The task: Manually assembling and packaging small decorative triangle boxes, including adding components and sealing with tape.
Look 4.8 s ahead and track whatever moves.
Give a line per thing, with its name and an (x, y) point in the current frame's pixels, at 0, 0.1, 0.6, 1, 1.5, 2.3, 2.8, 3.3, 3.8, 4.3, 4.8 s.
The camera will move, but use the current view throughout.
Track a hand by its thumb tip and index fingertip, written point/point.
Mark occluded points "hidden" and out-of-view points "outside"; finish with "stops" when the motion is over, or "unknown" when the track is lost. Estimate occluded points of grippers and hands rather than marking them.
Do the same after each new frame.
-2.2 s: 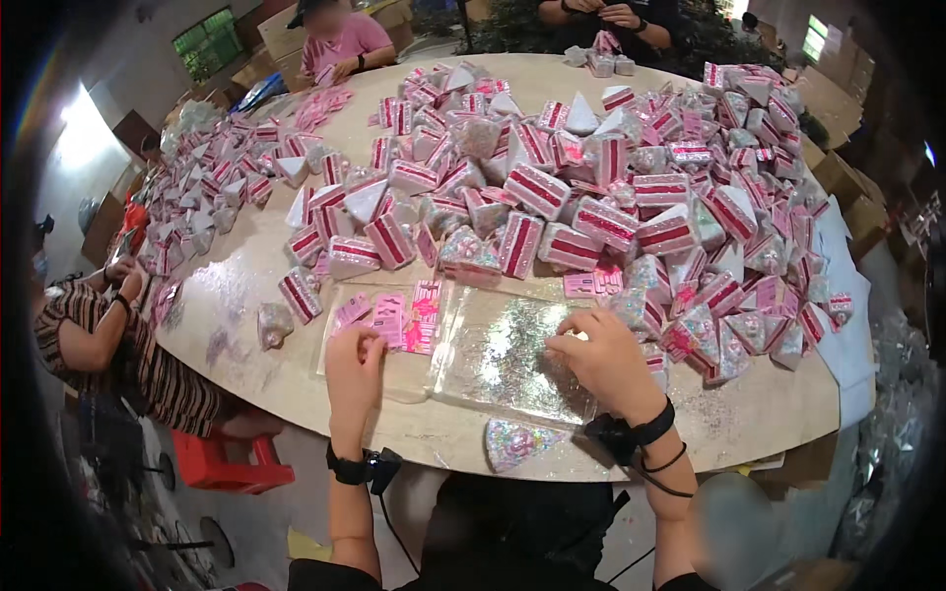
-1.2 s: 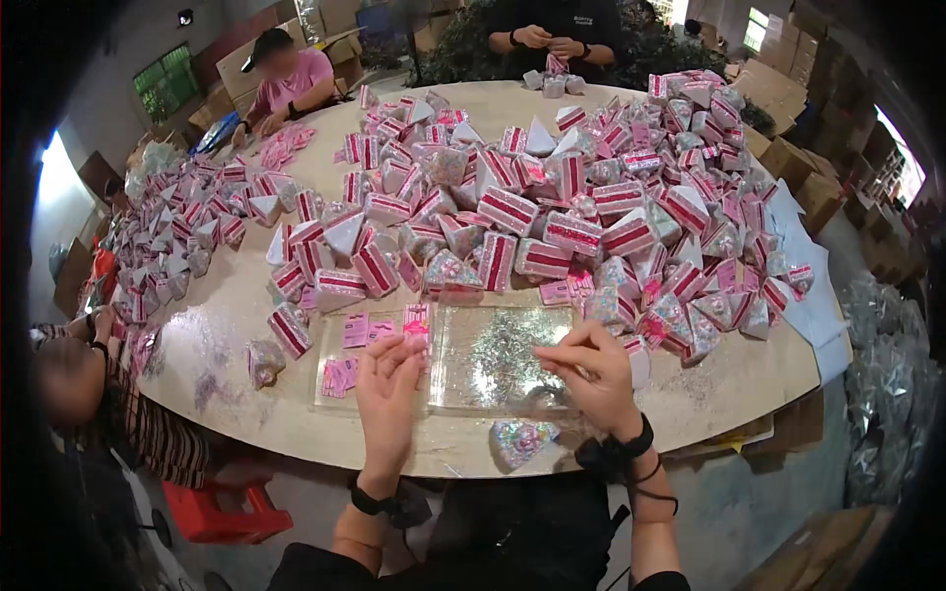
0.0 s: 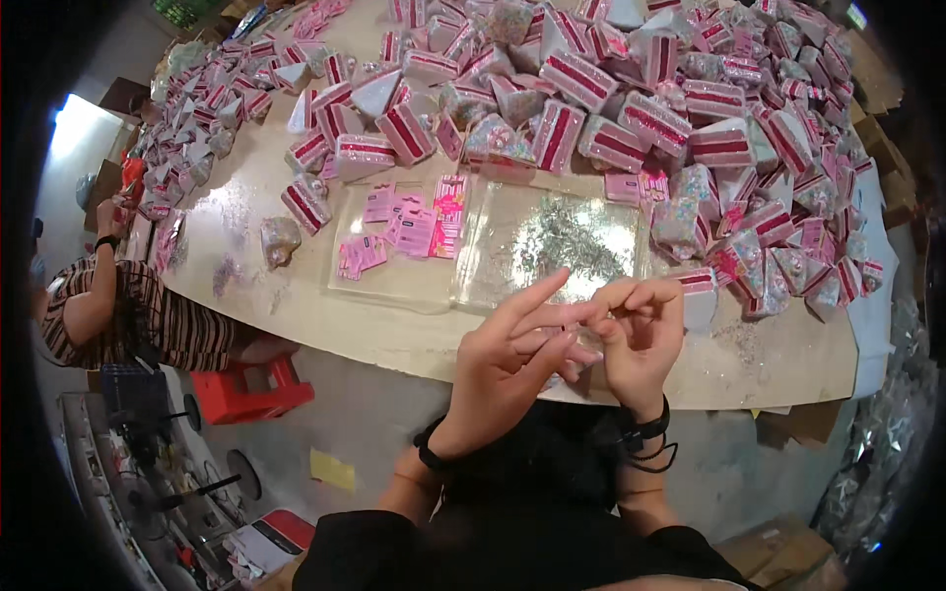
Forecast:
pink paper tag: (578, 334) (574, 320) (580, 331) (580, 332) (562, 335) (635, 427) hidden hidden hidden (562, 412) (569, 408)
left hand: (565, 340)/(556, 269) (570, 349)/(565, 276) (573, 369)/(571, 293) (571, 373)/(575, 302) (570, 376)/(578, 317) (436, 308)/(420, 267) (562, 475)/(587, 434) (549, 476)/(549, 462) (558, 440)/(548, 426) (554, 419)/(540, 419) (552, 415)/(535, 384)
right hand: (597, 316)/(634, 299) (610, 316)/(647, 303) (601, 341)/(640, 334) (600, 348)/(639, 335) (604, 352)/(634, 339) (650, 397)/(679, 346) (573, 461)/(608, 435) (562, 459)/(605, 452) (561, 448)/(558, 427) (555, 441)/(558, 415) (563, 424)/(566, 402)

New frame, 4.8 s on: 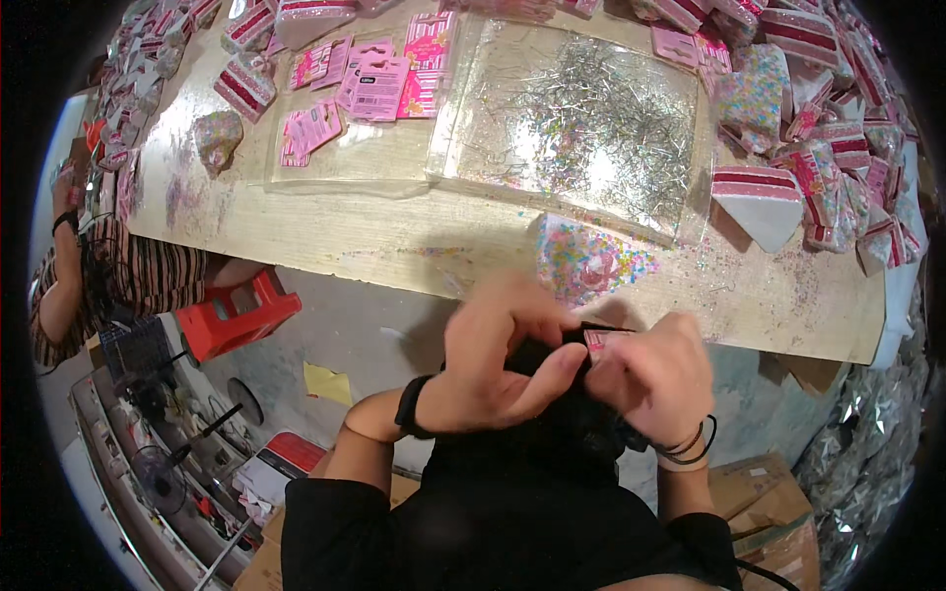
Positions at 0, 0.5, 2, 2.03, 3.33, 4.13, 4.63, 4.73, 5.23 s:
glittery cake slice ornament: (590, 262) (580, 265) (645, 287) (655, 291) (866, 101) stops
glittery cake slice ornament: (758, 202) (758, 202) (758, 202) (758, 202) (649, 328) (607, 272) stops
pink paper tag: (602, 344) (638, 300) hidden hidden hidden hidden hidden hidden hidden
pink paper tag: (378, 90) (378, 90) (378, 90) (378, 90) (378, 90) (378, 90) (385, 89) (397, 97) (412, 87)
left hand: (578, 355)/(556, 310) (596, 287)/(566, 209) (602, 336)/(614, 247) (598, 336)/(611, 239) (600, 372)/(626, 280) (560, 318)/(554, 261) (386, 118)/(378, 88) (399, 122)/(390, 98) (428, 104)/(412, 75)
right hand: (589, 365)/(601, 338) (622, 289)/(634, 279) (638, 348)/(677, 268) (650, 352)/(689, 271) (646, 343)/(624, 380) (695, 292)/(708, 268) (676, 148)/(679, 111) (661, 145)/(659, 111) (713, 140)/(704, 118)

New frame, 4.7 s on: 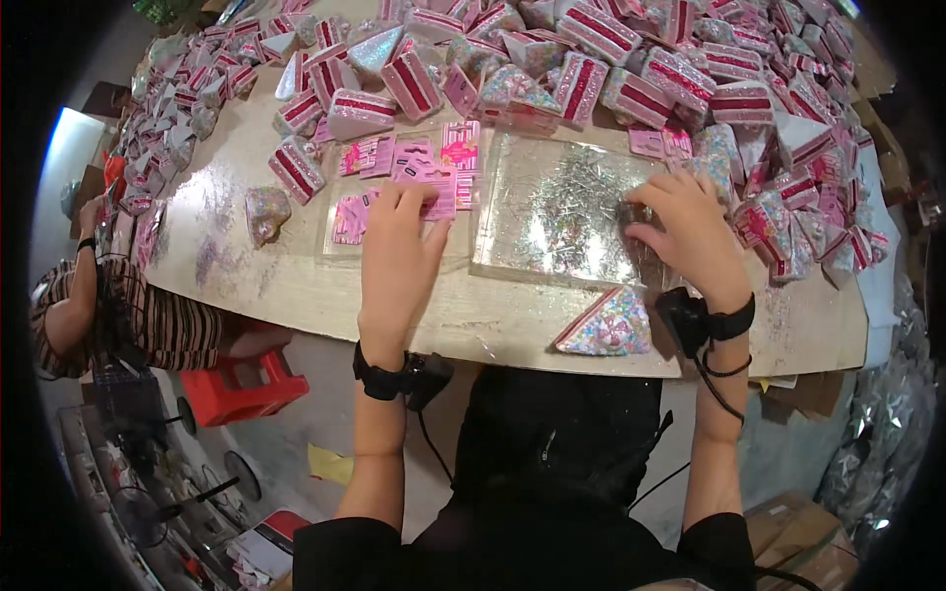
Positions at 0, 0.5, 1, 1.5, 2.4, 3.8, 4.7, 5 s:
pink paper tag: (436, 198) (451, 191) (467, 216) (513, 326) (613, 369) hidden hidden hidden
left hand: (438, 219)/(432, 198) (464, 206)/(452, 181) (434, 207)/(425, 199) (480, 323)/(476, 320) (614, 416)/(633, 398) (594, 448)/(630, 424) (606, 411)/(584, 414) (598, 399)/(578, 397)
right hand: (640, 227)/(636, 200) (676, 216)/(668, 201) (678, 255)/(672, 242) (647, 255)/(654, 250) (627, 410)/(635, 409) (615, 459)/(600, 453) (601, 420)/(608, 402) (610, 409)/(614, 396)

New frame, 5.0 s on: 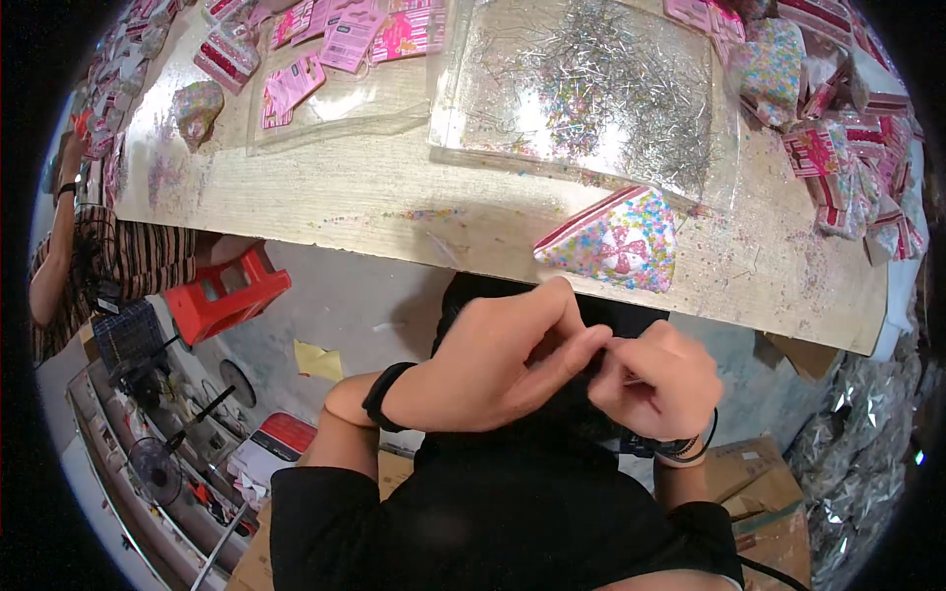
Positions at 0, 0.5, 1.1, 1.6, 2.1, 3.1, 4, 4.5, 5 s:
glittery cake slice ornament: (616, 242) (613, 252) (601, 264) (596, 272) (590, 279) hidden hidden hidden hidden
glittery cake slice ornament: (197, 112) (197, 112) (197, 112) (197, 112) (197, 112) (197, 112) (200, 111) (202, 110) (289, 189)
pink paper tag: hidden (654, 318) (652, 313) (656, 304) (654, 354) hidden hidden hidden hidden
left hand: (589, 337)/(562, 331) (583, 287)/(566, 248) (573, 279)/(554, 278) (564, 299)/(561, 310) (552, 309)/(569, 311) (259, 58)/(232, 37) (208, 71)/(166, 80) (218, 119)/(191, 129) (283, 213)/(244, 162)
right hand: (604, 351)/(612, 342) (668, 304)/(678, 302) (662, 308)/(671, 309) (660, 309)/(662, 302) (649, 339)/(681, 339) outside unknown

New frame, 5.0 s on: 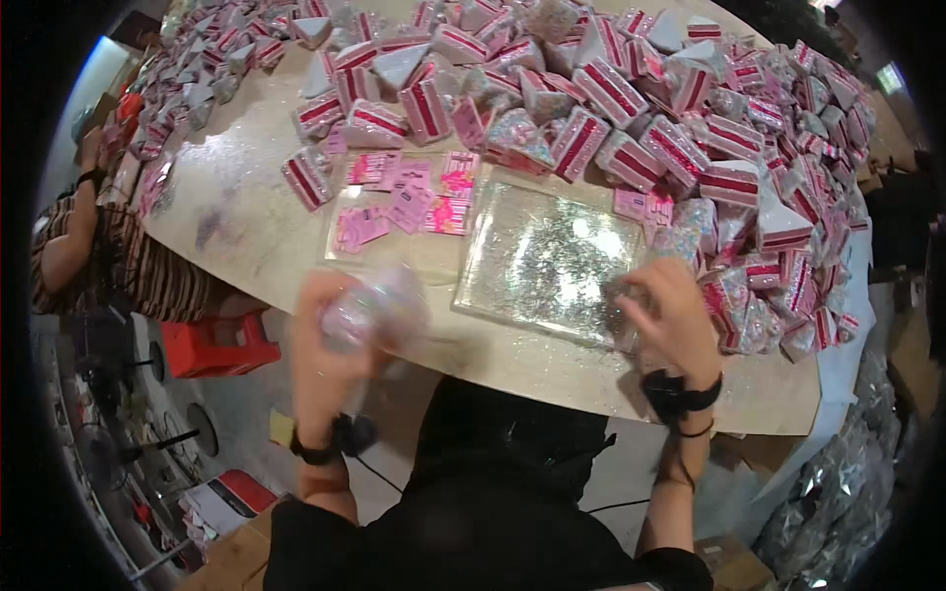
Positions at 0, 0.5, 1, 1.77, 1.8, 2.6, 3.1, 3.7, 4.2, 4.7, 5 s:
glittery cake slice ornament: (372, 313) (561, 368) stops
pink paper tag: (409, 208) (409, 208) (409, 208) (419, 218) (416, 219) (448, 279) (533, 316) (572, 409) (573, 477) (556, 473) (553, 478)
left hand: (365, 325)/(341, 285) (547, 377)/(539, 337) (402, 244)/(378, 205) (431, 241)/(413, 209) (429, 241)/(411, 210) (444, 278)/(455, 255) (526, 322)/(538, 304) (563, 393)/(572, 388) (533, 460)/(551, 456) (535, 454)/(566, 432) (517, 451)/(539, 442)
right hand: (628, 306)/(632, 288) (613, 287)/(617, 282) (611, 277)/(611, 267) (618, 277)/(617, 269) (617, 277)/(616, 269) (642, 309)/(654, 298) (590, 377)/(602, 370) (604, 383)/(615, 376) (588, 444)/(594, 436) (554, 445)/(561, 440) (544, 451)/(549, 447)

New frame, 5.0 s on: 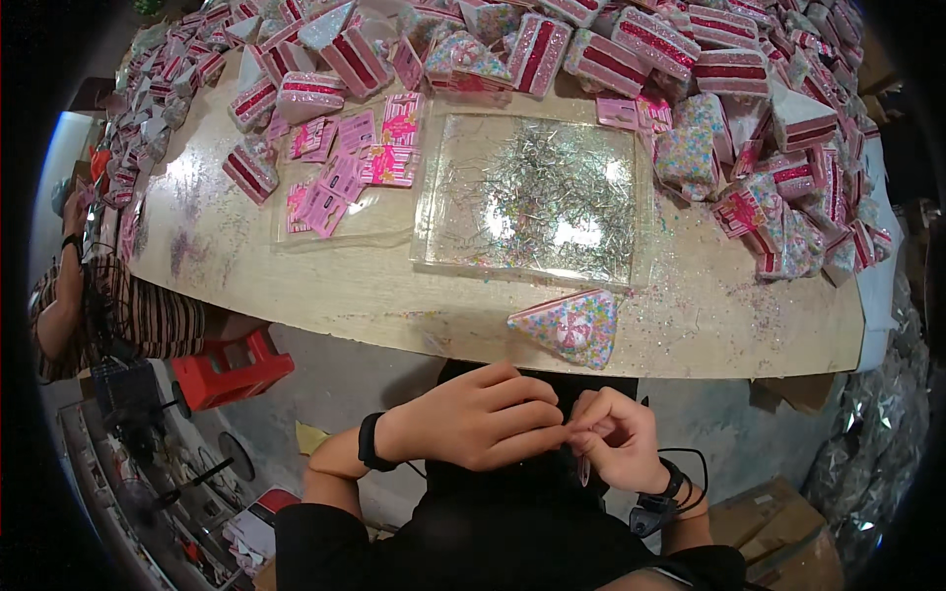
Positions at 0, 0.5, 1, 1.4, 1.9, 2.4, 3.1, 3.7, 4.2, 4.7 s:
glittery cake slice ornament: (571, 327) (571, 327) (571, 327) (571, 327) (571, 329) (567, 331) (565, 354) (561, 385) (567, 382) (803, 81)
pink paper tag: (584, 468) hidden hidden hidden (596, 372) (604, 374) (604, 396) (605, 425) (623, 440) (829, 152)
left hand: (534, 440)/(560, 427) (551, 424)/(547, 413) (558, 416)/(551, 404) (555, 380)/(537, 351) (557, 366)/(549, 332) (547, 367)/(549, 342) (538, 387)/(544, 393) (537, 405)/(521, 420) (535, 411)/(528, 418) (314, 234)/(282, 210)
right hand: (569, 434)/(574, 429) (575, 430)/(571, 417) (577, 426)/(573, 403) (599, 387)/(600, 377) (617, 354)/(621, 347) (615, 359)/(624, 350) (616, 377)/(624, 369) (614, 410)/(612, 400) (601, 395)/(608, 402) (832, 171)/(851, 143)

